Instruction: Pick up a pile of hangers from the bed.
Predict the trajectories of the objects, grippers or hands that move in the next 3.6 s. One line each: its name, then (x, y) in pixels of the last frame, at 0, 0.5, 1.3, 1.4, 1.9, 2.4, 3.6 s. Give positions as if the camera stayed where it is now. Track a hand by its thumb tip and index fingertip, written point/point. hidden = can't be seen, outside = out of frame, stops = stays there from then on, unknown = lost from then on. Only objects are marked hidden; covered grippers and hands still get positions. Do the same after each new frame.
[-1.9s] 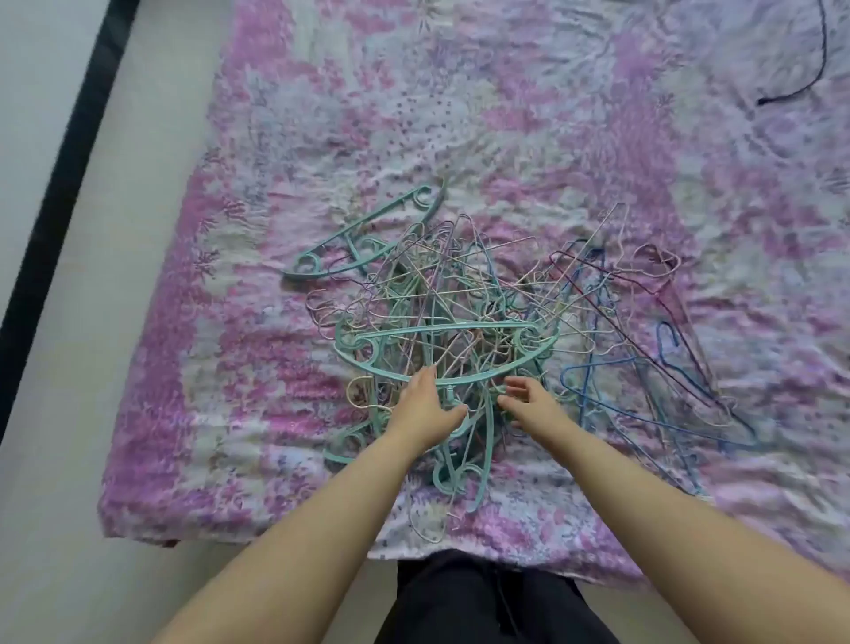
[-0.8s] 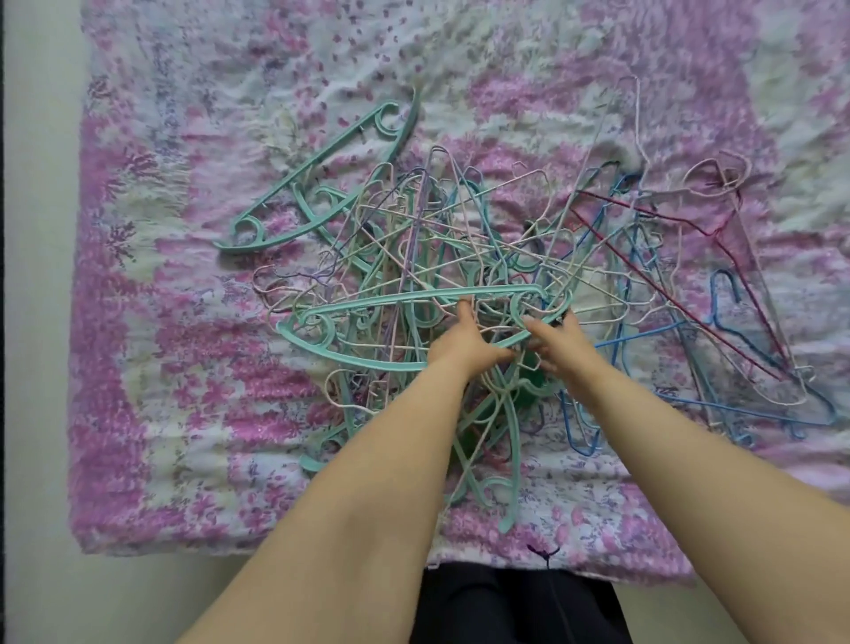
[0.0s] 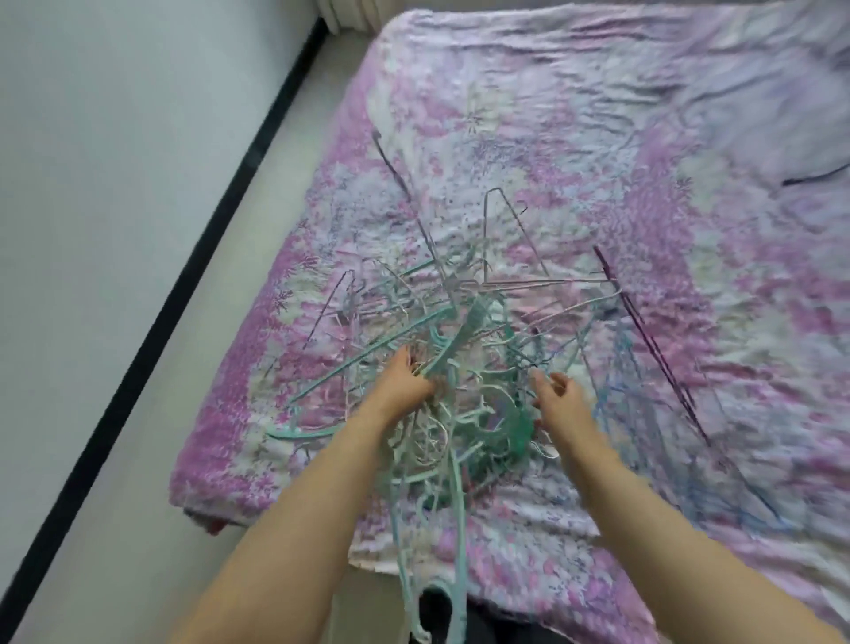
bunch of assorted hangers: (432, 359) (297, 382) (183, 486) (192, 492) (255, 476) (297, 521) (393, 492)
red wire hanger: (647, 339) (612, 355) (520, 471) (511, 503) (573, 556) (583, 436) outside
left hand: (443, 379)/(423, 354) (316, 368)/(319, 348) (196, 482)/(210, 451) (209, 485)/(219, 460) (274, 448)/(269, 438) (328, 471)/(329, 484) (406, 465)/(377, 432)
right hand: (532, 367)/(549, 371) (461, 342)/(463, 341) (402, 464)/(382, 419) (399, 482)/(384, 411) (490, 443)/(510, 423) (604, 371)/(630, 322) (568, 594)/(552, 511)

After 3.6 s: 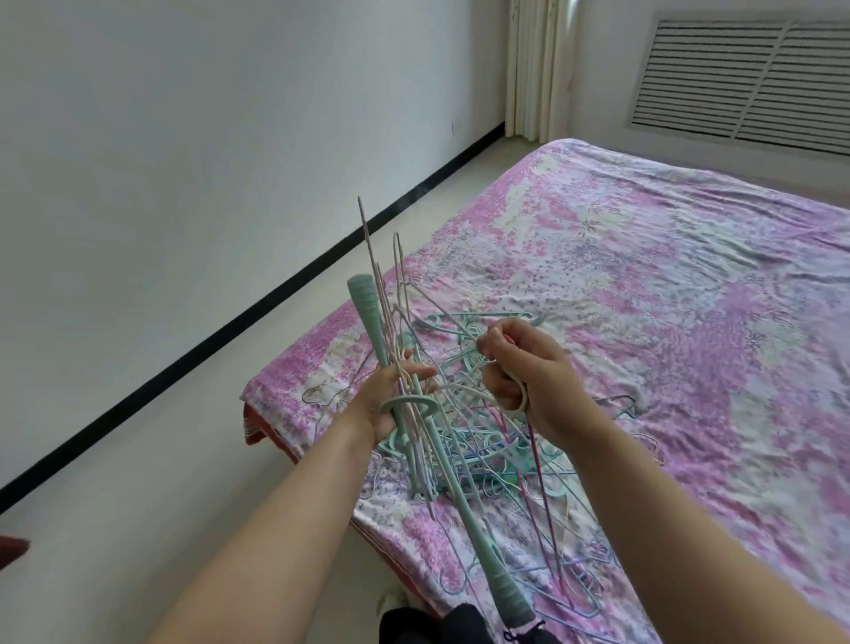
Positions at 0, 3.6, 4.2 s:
bunch of assorted hangers: (412, 392) (245, 584) outside
red wire hanger: (542, 485) (471, 592) outside
light blue wire hanger: hidden (335, 558) outside
pale green wire hanger: hidden (286, 602) outside
teal plastic hanger: hidden (265, 619) outside
left hand: (428, 369)/(419, 356) (271, 556)/(278, 551) outside
right hand: (479, 334)/(491, 346) (520, 480)/(508, 473) (655, 571)/(636, 557)

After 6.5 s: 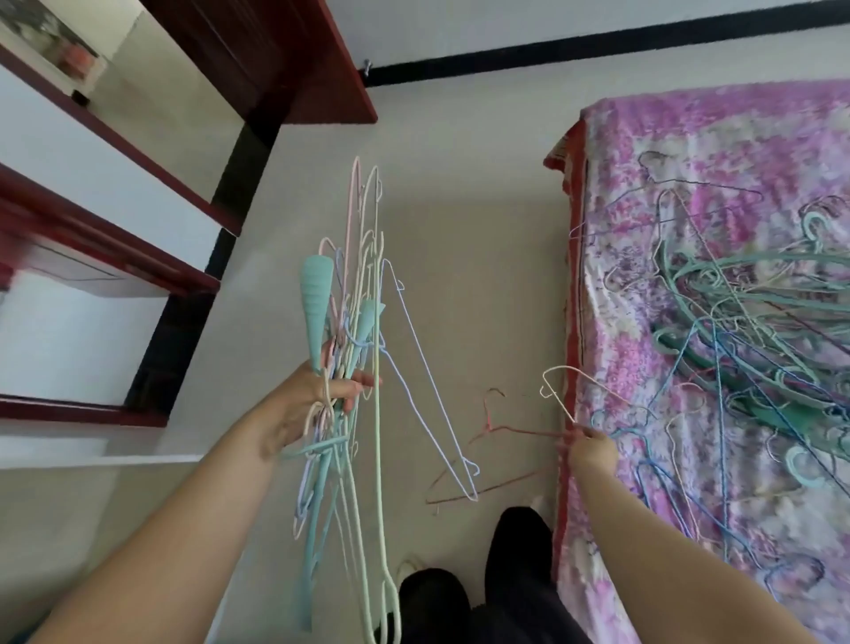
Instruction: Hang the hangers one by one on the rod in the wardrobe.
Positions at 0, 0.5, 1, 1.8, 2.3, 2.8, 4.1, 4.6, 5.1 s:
bunch of assorted hangers: (339, 398) (159, 460) outside outside outside outside outside outside outside
red wire hanger: (498, 458) (285, 413) outside outside outside outside outside outside outside
light blue wire hanger: (422, 385) (240, 433) (8, 602) outside outside outside outside outside outside
pale green wire hanger: (369, 458) (224, 495) outside outside outside outside outside outside outside
teal plastic hanger: (345, 418) (175, 469) outside outside outside outside outside outside outside
left hand: (359, 396)/(366, 351) (181, 454)/(183, 435) outside outside outside outside outside outside outside
right hand: (579, 437)/(568, 431) (298, 353)/(287, 338) outside outside (63, 512)/(89, 519) outside/(3, 546) outside outside outside

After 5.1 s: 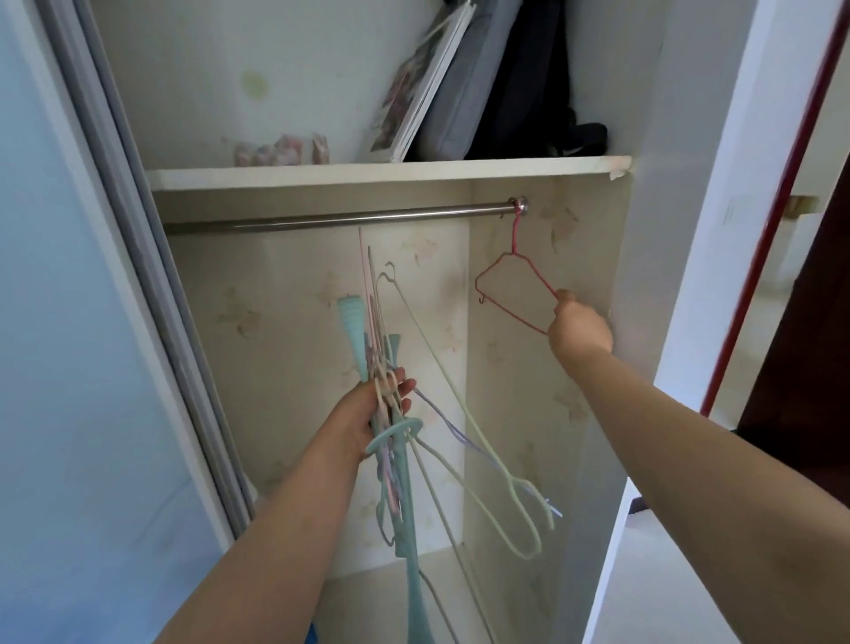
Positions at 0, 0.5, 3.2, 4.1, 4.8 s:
bunch of assorted hangers: (389, 412) (399, 422) (357, 426) (380, 455) (368, 469)
red wire hanger: (515, 285) (501, 303) stops
light blue wire hanger: (465, 438) (478, 459) (505, 283) (501, 303) (501, 303)
pale green wire hanger: (454, 425) (468, 422) (408, 464) (445, 395) (464, 431)
teal plastic hanger: (397, 438) (398, 455) (377, 437) (394, 467) (378, 489)
cream wire hanger: (445, 544) (475, 578) (405, 555) (438, 600) (436, 610)
left hand: (403, 376)/(401, 377) (405, 388)/(408, 386) (370, 387)/(370, 390) (390, 419)/(393, 413) (382, 437)/(377, 430)
right hand: (573, 323)/(564, 296) (491, 340)/(504, 340) (512, 307)/(518, 337) (479, 416)/(470, 460) (512, 496)/(502, 426)

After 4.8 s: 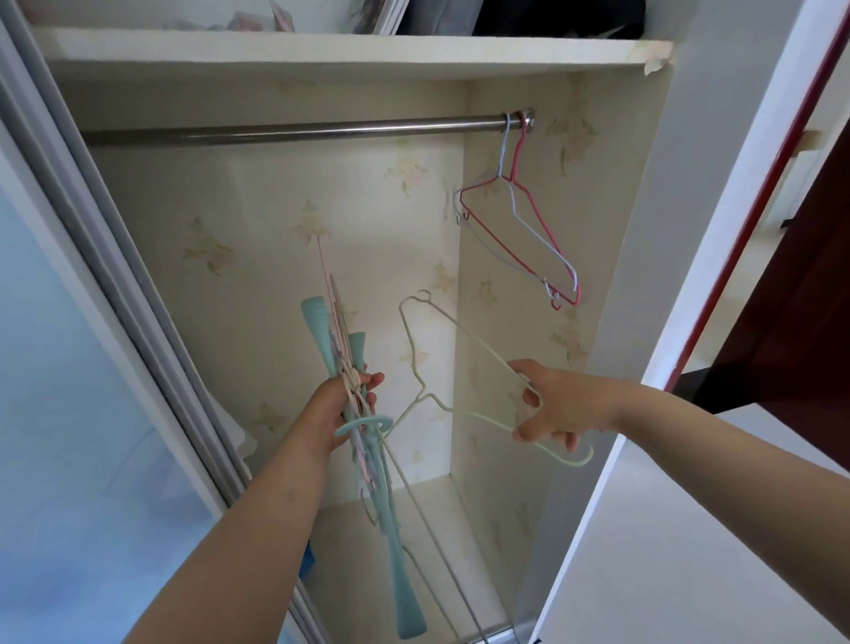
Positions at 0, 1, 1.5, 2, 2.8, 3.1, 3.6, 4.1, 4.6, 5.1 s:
bunch of assorted hangers: (359, 412) (358, 410) (352, 402) (346, 393) (349, 350) (359, 364) (359, 389) (361, 402) (364, 407) (356, 404)
pale green wire hanger: (465, 372) (458, 367) (437, 389) (476, 314) (505, 219) stops
teal plastic hanger: (369, 432) (378, 451) (375, 445) (372, 438) (383, 395) (391, 408) (426, 404) (463, 404) (439, 424) (452, 444)
cream wire hanger: (432, 544) (403, 552) (401, 531) (400, 509) (417, 483) (435, 509) (438, 529) (463, 528) (455, 517) (452, 484)
left hand: (372, 378)/(367, 372) (356, 367)/(359, 362) unknown
right hand: (513, 437)/(501, 366) (566, 406)/(536, 359) (541, 428)/(514, 382) (512, 368)/(512, 393) (521, 237)/(506, 257) (438, 352)/(435, 356) (416, 409)/(419, 425) (454, 397)/(447, 387) (457, 440)/(453, 438) (488, 431)/(504, 435)

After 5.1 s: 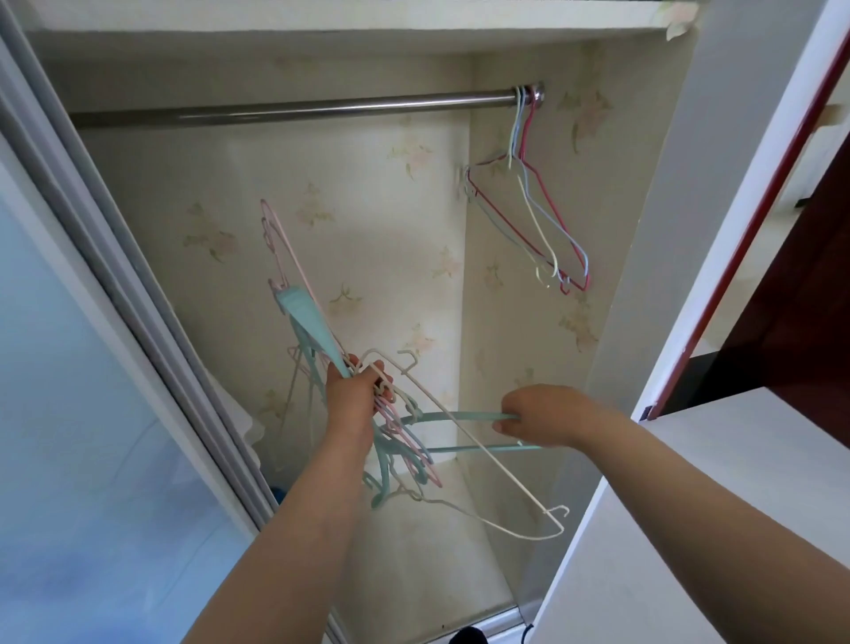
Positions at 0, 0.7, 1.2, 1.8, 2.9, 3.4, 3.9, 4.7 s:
bunch of assorted hangers: (361, 392) (350, 378) (360, 385) (357, 382) (358, 406) (354, 397) (351, 389) (351, 402)
teal plastic hanger: (458, 432) (447, 430) (461, 238) (505, 194) (517, 194) stops
cream wire hanger: (458, 471) (467, 449) (440, 449) (445, 451) (447, 454) (436, 426) (430, 428) (437, 424)
left hand: (378, 366)/(359, 365) (368, 356)/(361, 354) (357, 343)/(357, 346) (373, 335)/(369, 338) (362, 342)/(360, 352) unknown
right hand: (495, 419)/(511, 423) (493, 392)/(510, 390) (531, 259)/(522, 230) (549, 183)/(541, 161) (440, 507)/(463, 391) (451, 508)/(475, 401) (510, 482)/(505, 437) (515, 457)/(518, 417)

